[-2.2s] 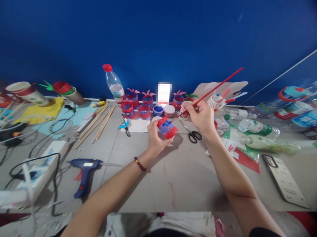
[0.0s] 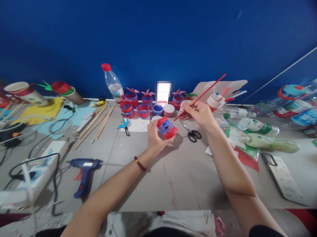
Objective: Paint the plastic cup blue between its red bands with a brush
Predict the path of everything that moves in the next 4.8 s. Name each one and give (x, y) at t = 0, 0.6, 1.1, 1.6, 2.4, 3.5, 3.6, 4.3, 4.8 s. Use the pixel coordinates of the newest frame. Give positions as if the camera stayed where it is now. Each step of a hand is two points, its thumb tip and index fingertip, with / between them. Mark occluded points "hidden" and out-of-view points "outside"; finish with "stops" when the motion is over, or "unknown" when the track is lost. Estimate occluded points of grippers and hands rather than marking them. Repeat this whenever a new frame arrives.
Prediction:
long red paintbrush: (197, 100) (197, 100) (200, 98) (208, 93) (212, 93) (207, 96) (207, 98) (206, 99) (205, 101)
right hand: (183, 104)/(186, 107) (182, 103)/(186, 108) (183, 104)/(187, 107) (186, 102)/(191, 107) (187, 102)/(192, 106) (181, 110)/(184, 115) (179, 112)/(181, 118) stops

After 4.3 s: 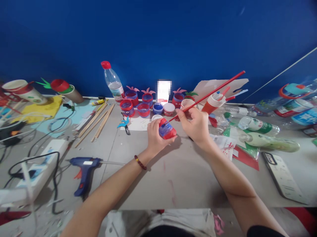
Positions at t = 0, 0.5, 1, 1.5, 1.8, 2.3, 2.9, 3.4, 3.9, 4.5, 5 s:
long red paintbrush: (206, 97) (204, 100) (212, 99) (209, 96) (211, 95) (209, 93) (207, 95) (209, 93) (211, 92) (216, 96) (208, 96)
right hand: (177, 111)/(179, 117) (177, 111)/(179, 117) (177, 114)/(179, 121) (181, 109)/(183, 116) (180, 110)/(182, 115) (183, 106)/(185, 111) (179, 110)/(181, 116) (182, 107)/(184, 111) (186, 102)/(190, 108) (180, 111)/(182, 118) (178, 112)/(180, 118)

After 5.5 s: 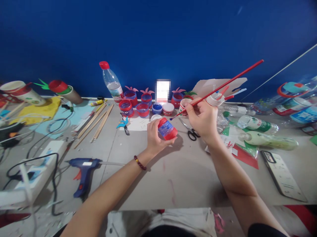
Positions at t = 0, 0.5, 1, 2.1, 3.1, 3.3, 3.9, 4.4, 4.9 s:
long red paintbrush: (216, 90) (213, 98) (206, 97) (213, 99) (216, 92) (216, 96) (216, 100) (214, 94) (205, 100)
right hand: (185, 105)/(187, 110) (179, 111)/(180, 119) (177, 113)/(179, 120) (179, 113)/(179, 121) (185, 106)/(185, 111) (182, 109)/(182, 116) (176, 117)/(176, 123) (181, 109)/(182, 116) (178, 113)/(179, 120)

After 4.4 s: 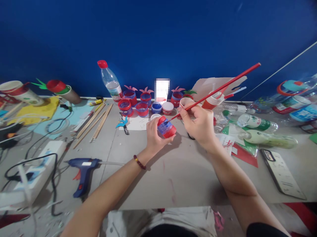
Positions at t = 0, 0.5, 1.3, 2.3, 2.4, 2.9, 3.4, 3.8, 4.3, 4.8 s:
long red paintbrush: (213, 93) (205, 99) (207, 96) (207, 100) (200, 102) (206, 93) (201, 97) (203, 99) (205, 95) (201, 100)
right hand: (181, 109)/(182, 115) (177, 112)/(178, 119) (177, 113)/(178, 119) (174, 118)/(174, 123) (174, 117)/(174, 123) (181, 108)/(182, 114) (177, 112)/(180, 120) (174, 116)/(175, 121) (178, 111)/(181, 119) (175, 115)/(176, 123)

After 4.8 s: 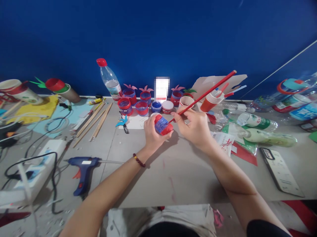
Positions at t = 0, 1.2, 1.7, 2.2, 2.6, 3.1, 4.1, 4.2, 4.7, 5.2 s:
long red paintbrush: (201, 98) (198, 97) (195, 103) (195, 99) (200, 95) (197, 99) (201, 93) (199, 95) (204, 95) (198, 94)
right hand: (174, 114)/(175, 122) (177, 109)/(177, 117) (172, 117)/(172, 123) (172, 114)/(174, 122) (178, 108)/(179, 115) (173, 116)/(174, 123) (178, 108)/(182, 116) (176, 109)/(180, 117) (175, 113)/(176, 120) (175, 109)/(178, 116)

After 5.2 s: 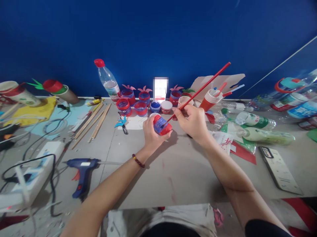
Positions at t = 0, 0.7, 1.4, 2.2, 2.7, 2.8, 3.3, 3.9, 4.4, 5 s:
long red paintbrush: (197, 94) (194, 100) (193, 99) (189, 105) (190, 102) (191, 101) (187, 107) (186, 109) (189, 105) (191, 107)
right hand: (174, 109)/(177, 116) (171, 114)/(172, 121) (172, 113)/(174, 122) (166, 120)/(166, 126) (170, 114)/(171, 122) (171, 114)/(172, 122) (168, 116)/(168, 119) (164, 120)/(163, 125) (171, 112)/(171, 117) (168, 118)/(167, 122)

